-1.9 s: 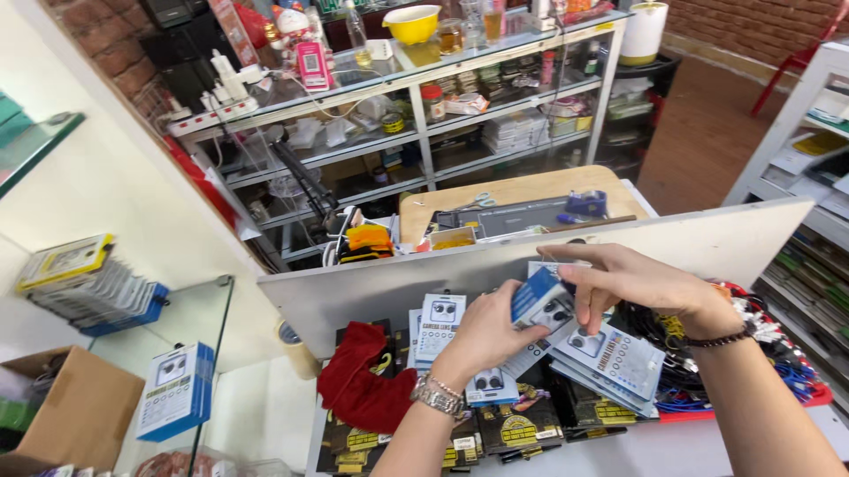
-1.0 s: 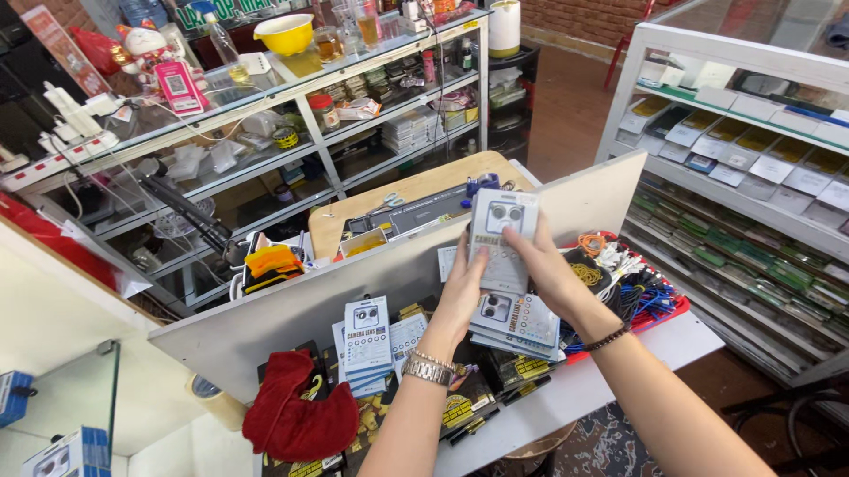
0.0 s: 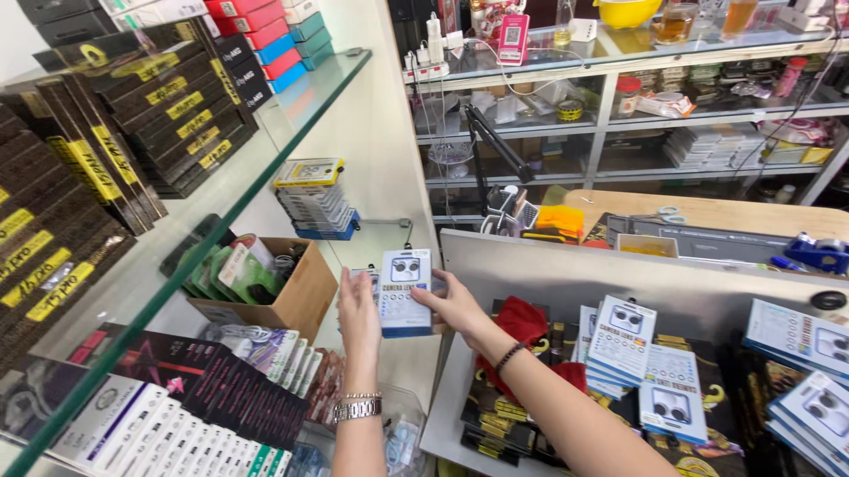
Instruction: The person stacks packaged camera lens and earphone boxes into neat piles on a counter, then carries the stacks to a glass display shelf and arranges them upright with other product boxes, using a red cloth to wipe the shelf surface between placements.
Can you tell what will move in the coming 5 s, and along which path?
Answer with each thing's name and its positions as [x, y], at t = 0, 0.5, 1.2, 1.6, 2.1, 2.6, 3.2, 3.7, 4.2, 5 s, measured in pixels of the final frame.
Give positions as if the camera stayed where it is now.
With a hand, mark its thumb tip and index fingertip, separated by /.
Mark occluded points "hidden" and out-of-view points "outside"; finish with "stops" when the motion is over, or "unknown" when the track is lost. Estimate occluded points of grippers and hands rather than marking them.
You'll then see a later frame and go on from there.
bundle of blue-white camera lens boxes: [406, 291] [349, 287] stops
thick bundle of blue-white camera lens boxes: [816, 421] [816, 421] [816, 421] [816, 421] [816, 421] [816, 421] [816, 421] [816, 421] [819, 419] [820, 352]
small stack of camera lens boxes: [799, 338] [799, 338] [799, 338] [789, 345] outside outside outside [822, 360] outside outside
left hand: [365, 277]/[352, 269] [410, 267]/[405, 256] [592, 313]/[556, 281] [702, 332]/[678, 328] [724, 336]/[735, 342] [722, 326]/[727, 314] [723, 308]/[745, 310] [587, 303]/[580, 297] [746, 396]/[728, 380] [715, 344]/[721, 328]
right hand: [415, 292]/[430, 272] [429, 279]/[431, 262] [632, 333]/[677, 305] [800, 356]/[802, 366] [823, 325]/[812, 281] [770, 345]/[778, 314] [805, 338]/[802, 300] [777, 360]/[768, 327] outside [842, 375]/[828, 352]

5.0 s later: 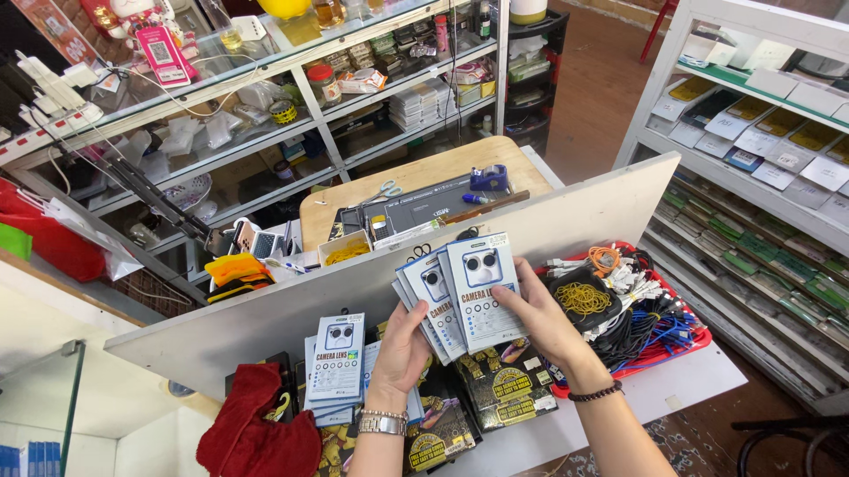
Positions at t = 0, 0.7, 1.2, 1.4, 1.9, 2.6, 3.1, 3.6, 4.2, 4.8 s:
thick bundle of blue-white camera lens boxes: [444, 302] [483, 281] [486, 304] [477, 287] [484, 298] [487, 293] [460, 300] [337, 354] [171, 417] outside
small stack of camera lens boxes: [486, 290] [520, 279] hidden hidden hidden hidden hidden hidden hidden hidden
left hand: [423, 306]/[430, 284] [429, 286]/[438, 269] [435, 280]/[452, 262] [436, 281]/[444, 252] [493, 323]/[459, 276] [499, 321]/[476, 286] [444, 302]/[461, 288] [381, 359]/[342, 296] [222, 387]/[184, 351] outside
right hand: [495, 288]/[490, 270] [536, 282]/[517, 268] [508, 308]/[498, 274] [490, 318]/[502, 251] [496, 337]/[511, 275] [586, 282]/[596, 283] [494, 273]/[487, 262] [378, 294]/[356, 284] [245, 377]/[239, 342] [31, 427]/[105, 386]

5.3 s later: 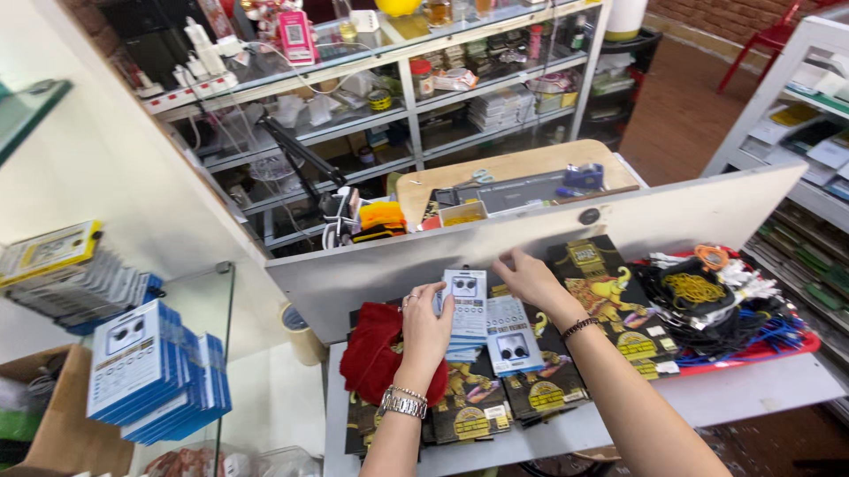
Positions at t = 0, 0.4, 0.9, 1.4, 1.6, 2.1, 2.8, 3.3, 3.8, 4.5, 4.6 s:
stack of blue-white camera lens boxes: [463, 307] [455, 310] [468, 296] [487, 291] [495, 291] [495, 285] [493, 298] [445, 315] [443, 329] stops
thin stack of blue-white camera lens boxes: [511, 335] [511, 335] [511, 335] [511, 335] [511, 335] [511, 335] [511, 335] [511, 335] [543, 284] [572, 287] [591, 272]
left hand: [450, 297]/[442, 285] [456, 317]/[412, 299] [467, 317]/[449, 289] [468, 296]/[457, 275] [446, 288]/[456, 275] [442, 286]/[445, 276] [410, 291]/[426, 276] [445, 323]/[424, 304] [429, 318]/[430, 315] [508, 319]/[531, 256] [507, 322]/[550, 278]
right hand: [491, 264]/[499, 259] [491, 323]/[510, 306] [477, 298]/[490, 283] [518, 274]/[514, 255] [512, 284]/[511, 264] [518, 293]/[511, 274] [515, 307]/[503, 285] [473, 328]/[476, 272] [539, 282]/[552, 268] [565, 280]/[569, 269] [594, 263]/[587, 256]

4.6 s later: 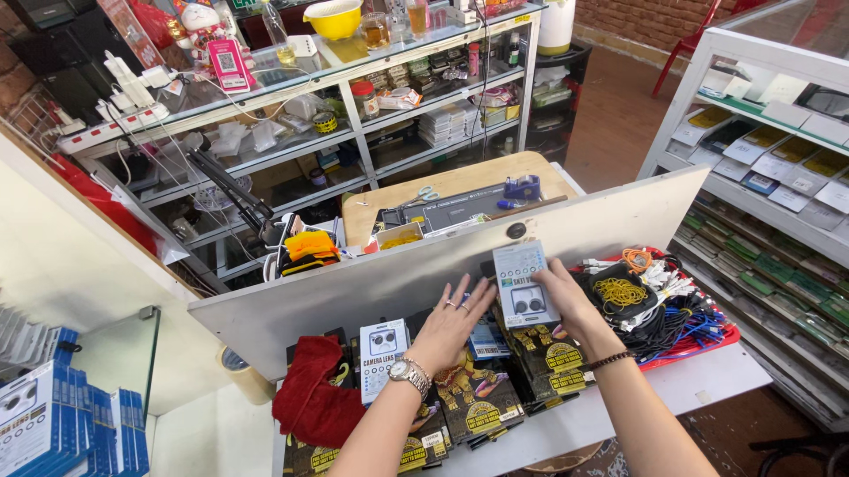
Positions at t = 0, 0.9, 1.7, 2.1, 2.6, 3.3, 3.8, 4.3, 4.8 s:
thin stack of blue-white camera lens boxes: [525, 284] [469, 277] [451, 313] [462, 319] [496, 293] [535, 305] [514, 311] [547, 299] [549, 303]
left hand: [457, 338]/[493, 291] [439, 311]/[421, 287] [440, 326]/[429, 299] [448, 332]/[434, 308] [463, 301]/[474, 291] [501, 313]/[508, 302] [484, 315]/[492, 308] [512, 306]/[517, 300] [516, 308]/[522, 301]
right hand: [533, 273]/[528, 266] [490, 289]/[500, 261] [455, 322]/[456, 291] [471, 330]/[478, 293] [610, 290]/[610, 286] [519, 288]/[507, 284] [601, 273]/[607, 270] [612, 282]/[615, 279] [609, 285]/[619, 273]

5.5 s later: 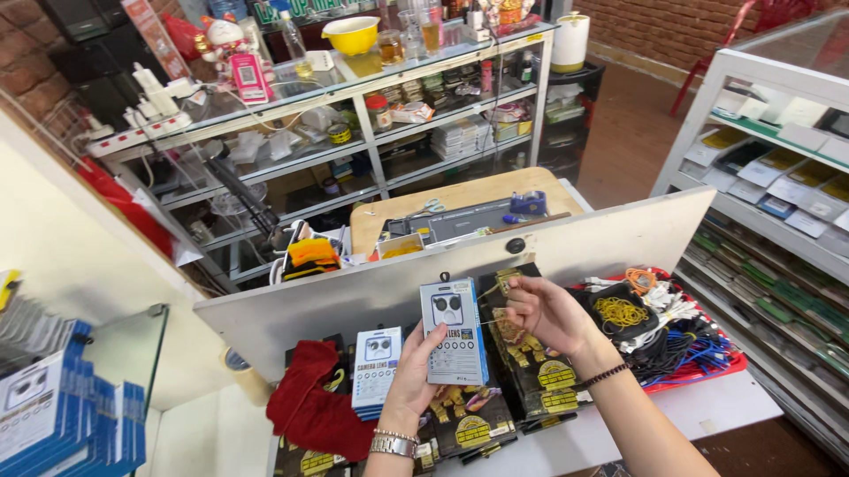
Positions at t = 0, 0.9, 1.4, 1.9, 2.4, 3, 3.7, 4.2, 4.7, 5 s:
stack of blue-white camera lens boxes: [375, 370] [394, 365] [386, 333] [434, 316] [507, 313] [514, 306] [390, 325] [346, 340] [382, 330] [450, 330]
thin stack of blue-white camera lens boxes: [452, 333] [453, 349] [452, 354] [452, 354] [452, 354] [452, 354] [452, 354] [452, 354] [452, 354] [466, 365]
left hand: [443, 327]/[453, 314] [378, 342]/[357, 335] [382, 347]/[367, 314] [433, 329]/[413, 297] [498, 305]/[495, 301] [502, 302]/[506, 292] [371, 333]/[392, 313] [329, 347]/[345, 331] [385, 329]/[366, 297] [443, 331]/[439, 314]
right hand: [519, 273]/[497, 283] [459, 328]/[464, 302] [412, 351]/[416, 306] [442, 338]/[442, 313] [612, 320]/[605, 316] [612, 294]/[615, 294] [465, 279]/[460, 291] [418, 289]/[412, 302] [386, 330]/[379, 325] [457, 314]/[456, 304]

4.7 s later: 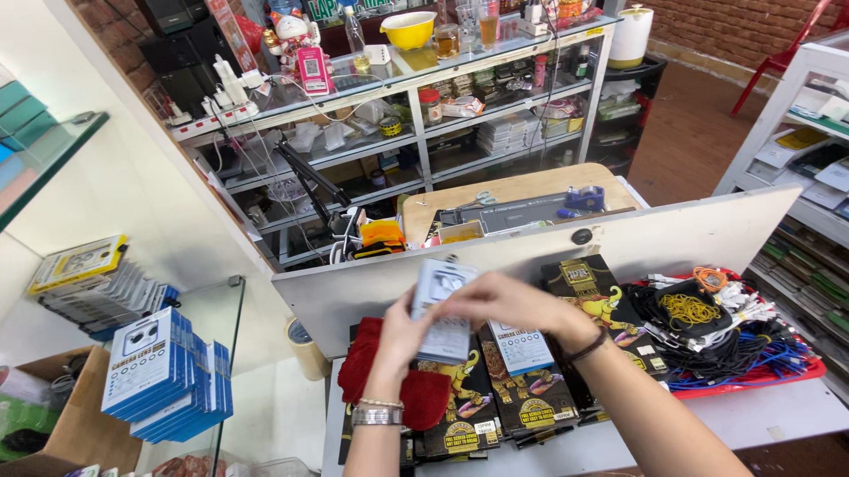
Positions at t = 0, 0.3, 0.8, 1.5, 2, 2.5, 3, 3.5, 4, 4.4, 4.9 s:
thick bundle of blue-white camera lens boxes: [143, 362] [143, 362] [143, 362] [143, 362] [143, 362] [143, 362] [133, 286] [137, 308] [177, 300] [163, 287] [158, 322]
stack of blue-white camera lens boxes: [444, 311] [505, 319] [495, 317] [451, 318] [446, 321] [484, 319] [484, 319] hidden hidden hidden hidden
thin stack of blue-white camera lens boxes: [519, 344] [521, 354] [502, 334] [448, 311] [455, 334] [485, 329] [485, 329] hidden hidden hidden hidden
left hand: [443, 312]/[423, 282] [497, 320]/[490, 303] [479, 321]/[464, 303] [452, 337]/[412, 295] [306, 354]/[285, 346] [139, 387]/[143, 382] [196, 332]/[163, 325] [251, 356]/[199, 348] [211, 324]/[196, 306] [205, 357]/[187, 349] [232, 369]/[208, 359]
right hand: [450, 311]/[439, 307] [511, 304]/[508, 295] [497, 310]/[510, 281] [463, 335]/[461, 298] [456, 309]/[455, 314] [267, 340]/[270, 331] [208, 281]/[206, 275] [201, 288]/[201, 297] [248, 281]/[240, 240] [220, 271]/[226, 270] [175, 308]/[203, 310]

